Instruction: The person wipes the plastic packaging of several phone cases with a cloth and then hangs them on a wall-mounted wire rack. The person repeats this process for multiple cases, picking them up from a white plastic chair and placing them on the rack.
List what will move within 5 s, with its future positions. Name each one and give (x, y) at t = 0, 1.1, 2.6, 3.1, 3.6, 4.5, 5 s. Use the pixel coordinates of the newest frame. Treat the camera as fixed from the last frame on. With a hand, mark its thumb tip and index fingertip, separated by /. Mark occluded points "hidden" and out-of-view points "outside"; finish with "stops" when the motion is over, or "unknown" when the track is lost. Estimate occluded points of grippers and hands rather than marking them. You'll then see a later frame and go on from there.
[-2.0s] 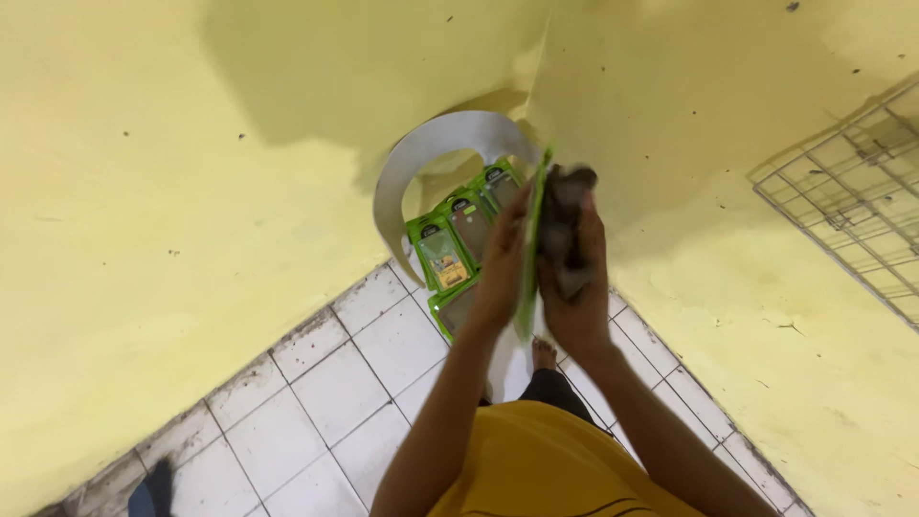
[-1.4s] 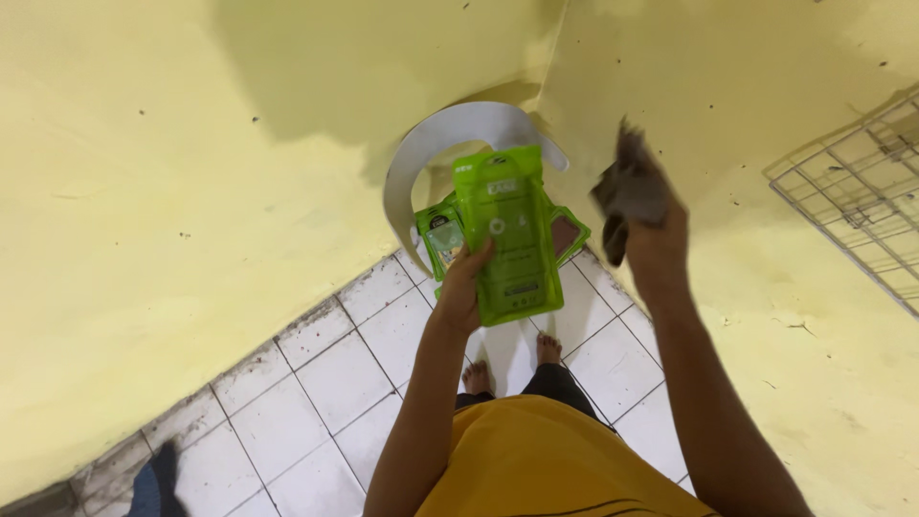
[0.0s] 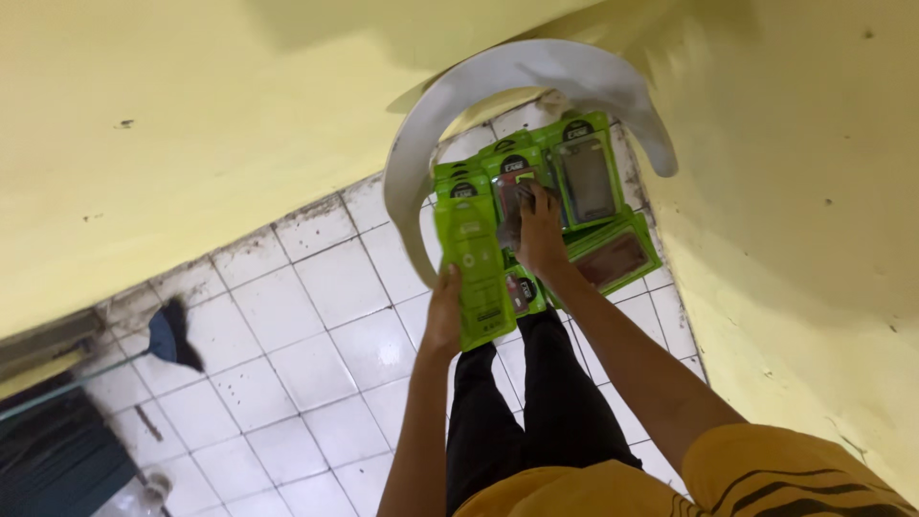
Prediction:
dark grey-brown cloth: (518, 205) (509, 158) (509, 158) (509, 158) (509, 158) (509, 158) (478, 165)
clear phone case in green packaging: (475, 270) outside hidden hidden hidden hidden hidden
left hand: (451, 264)/(470, 253) outside unknown
right hand: (521, 247)/(525, 200) outside unknown

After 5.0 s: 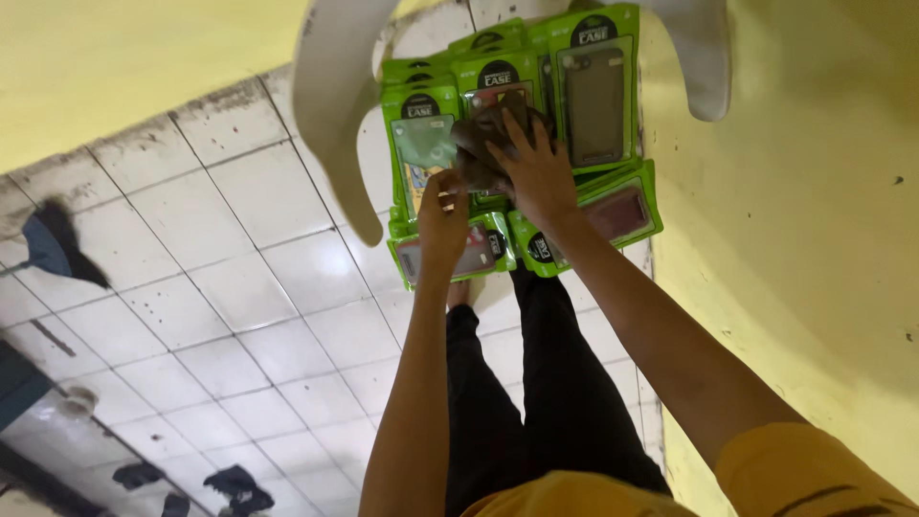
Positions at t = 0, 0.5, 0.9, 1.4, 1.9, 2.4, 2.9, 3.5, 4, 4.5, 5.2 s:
dark grey-brown cloth: (495, 141) (635, 136) (727, 253) (797, 349) outside outside outside outside (601, 302) (522, 190) (550, 229)
maroon phone case in green packaging: (603, 218) (603, 218) (576, 216) (580, 350) (553, 332) outside (574, 509) (590, 408) (456, 337) (473, 303) (716, 515)
left hand: (464, 192)/(457, 178) (575, 266)/(567, 209) (562, 247)/(586, 191) (576, 319)/(590, 278) (499, 313)/(568, 304) outside/(555, 415) (548, 509)/(575, 452) (509, 406)/(602, 384) (393, 357)/(434, 295) (439, 291)/(451, 271) (691, 497)/(694, 464)
right hand: (505, 189)/(493, 147) (635, 171)/(634, 142) (780, 252)/(740, 222) (688, 400)/(780, 337) outside outside outside outside (573, 328)/(588, 285) (523, 240)/(524, 201) outside

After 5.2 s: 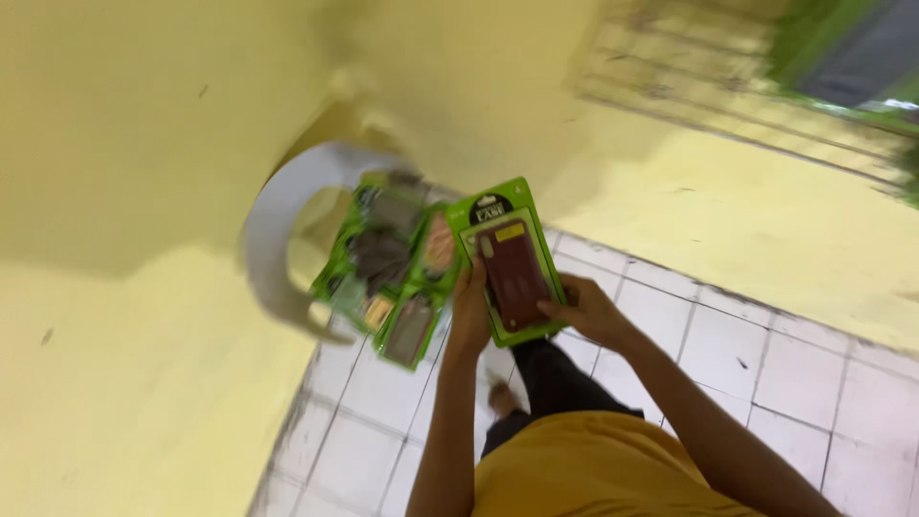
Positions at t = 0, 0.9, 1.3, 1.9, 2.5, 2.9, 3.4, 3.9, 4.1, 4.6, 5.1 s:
dark grey-brown cloth: (378, 258) (378, 258) (378, 258) (378, 258) (378, 258) (378, 258) (378, 258) (378, 258) (378, 258) (358, 299) (364, 293)
maroon phone case in green packaging: (510, 263) outside outside hidden hidden hidden hidden hidden hidden hidden hidden
green and yellow cartoon phone case in green packaging: (355, 300) (355, 300) (355, 300) (355, 300) (355, 300) (355, 300) (355, 300) (355, 300) (355, 300) (355, 300) (335, 337)
left hand: (478, 268)/(492, 261) outside outside unknown
right hand: (542, 307)/(536, 293) outside outside unknown

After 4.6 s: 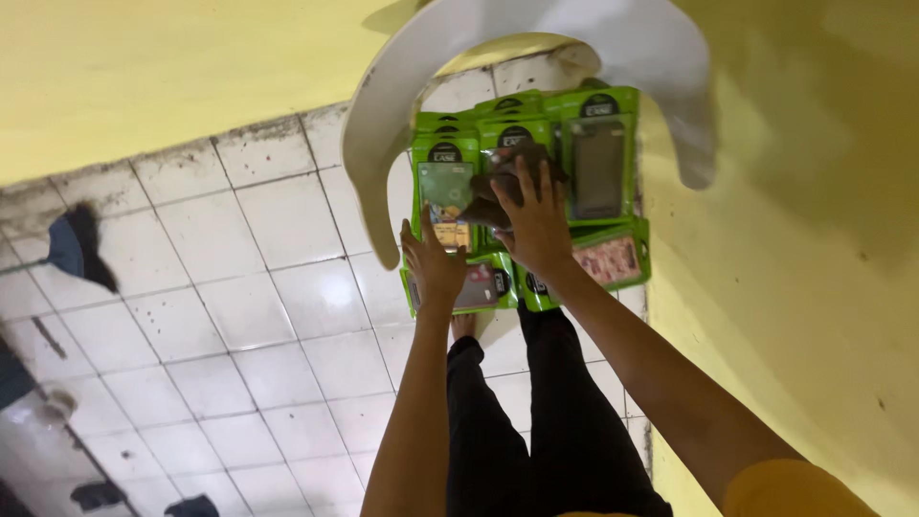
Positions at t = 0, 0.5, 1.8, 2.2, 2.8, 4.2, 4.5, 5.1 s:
dark grey-brown cloth: (510, 180) (523, 182) (633, 385) outside outside (542, 232) (563, 250) (563, 250)
green and yellow cartoon phone case in green packaging: (447, 194) (443, 186) (583, 460) outside outside (395, 442) (499, 450) outside
left hand: (463, 248)/(428, 206) (483, 224)/(431, 189) (555, 372)/(576, 343) (562, 422)/(624, 388) (541, 515)/(585, 459) (364, 397)/(408, 375) (496, 419)/(501, 391) outside
right hand: (504, 235)/(497, 182) (541, 195)/(537, 183) (607, 438)/(632, 393) outside outside (544, 262)/(551, 228) (571, 326)/(571, 302) outside

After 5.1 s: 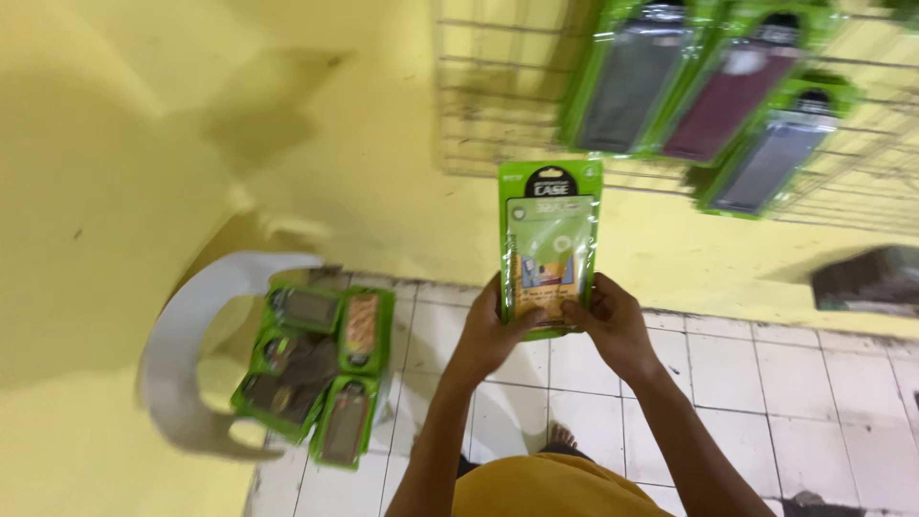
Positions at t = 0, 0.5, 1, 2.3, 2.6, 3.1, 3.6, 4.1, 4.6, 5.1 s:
dark grey-brown cloth: (307, 365) (307, 365) (307, 365) (307, 365) (307, 365) (307, 365) (307, 365) (305, 360) (296, 356) (379, 269)
green and yellow cartoon phone case in green packaging: (549, 250) (884, 97) hidden hidden hidden hidden hidden hidden hidden hidden
left hand: (541, 307)/(529, 277) (820, 197)/(790, 102) unknown
right hand: (565, 305)/(566, 288) (827, 203)/(836, 168) unknown

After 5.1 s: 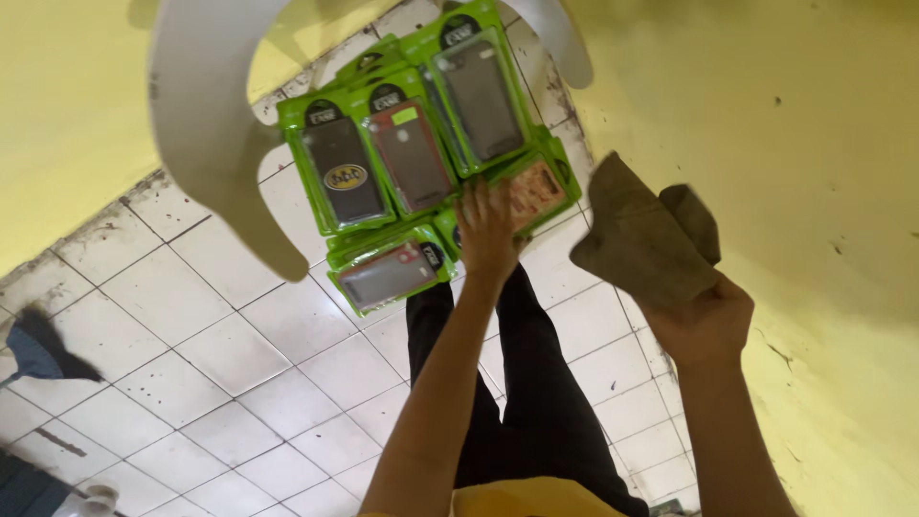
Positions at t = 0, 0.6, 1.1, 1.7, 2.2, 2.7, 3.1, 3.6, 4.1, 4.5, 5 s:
dark grey-brown cloth: (646, 237) (704, 420) hidden outside outside outside hidden hidden outside (486, 326) (453, 213)
pink patterned phone case in green packaging: (520, 197) (526, 299) (526, 470) outside outside (449, 486) outside outside (348, 439) (290, 368) (369, 358)
left hand: (531, 237)/(502, 176) (499, 286)/(496, 224) (467, 387)/(521, 326) (360, 452)/(499, 383) (455, 487)/(496, 390) (358, 365)/(429, 333) outside/(452, 443) (527, 510)/(562, 411) (301, 377)/(396, 315) (281, 341)/(319, 297) (360, 335)/(385, 314)
right hand: (675, 265)/(662, 237) (701, 371)/(689, 323) outside/(612, 434) outside outside/(791, 505) outside outside outside outside (476, 260)/(489, 245) (462, 207)/(481, 182)

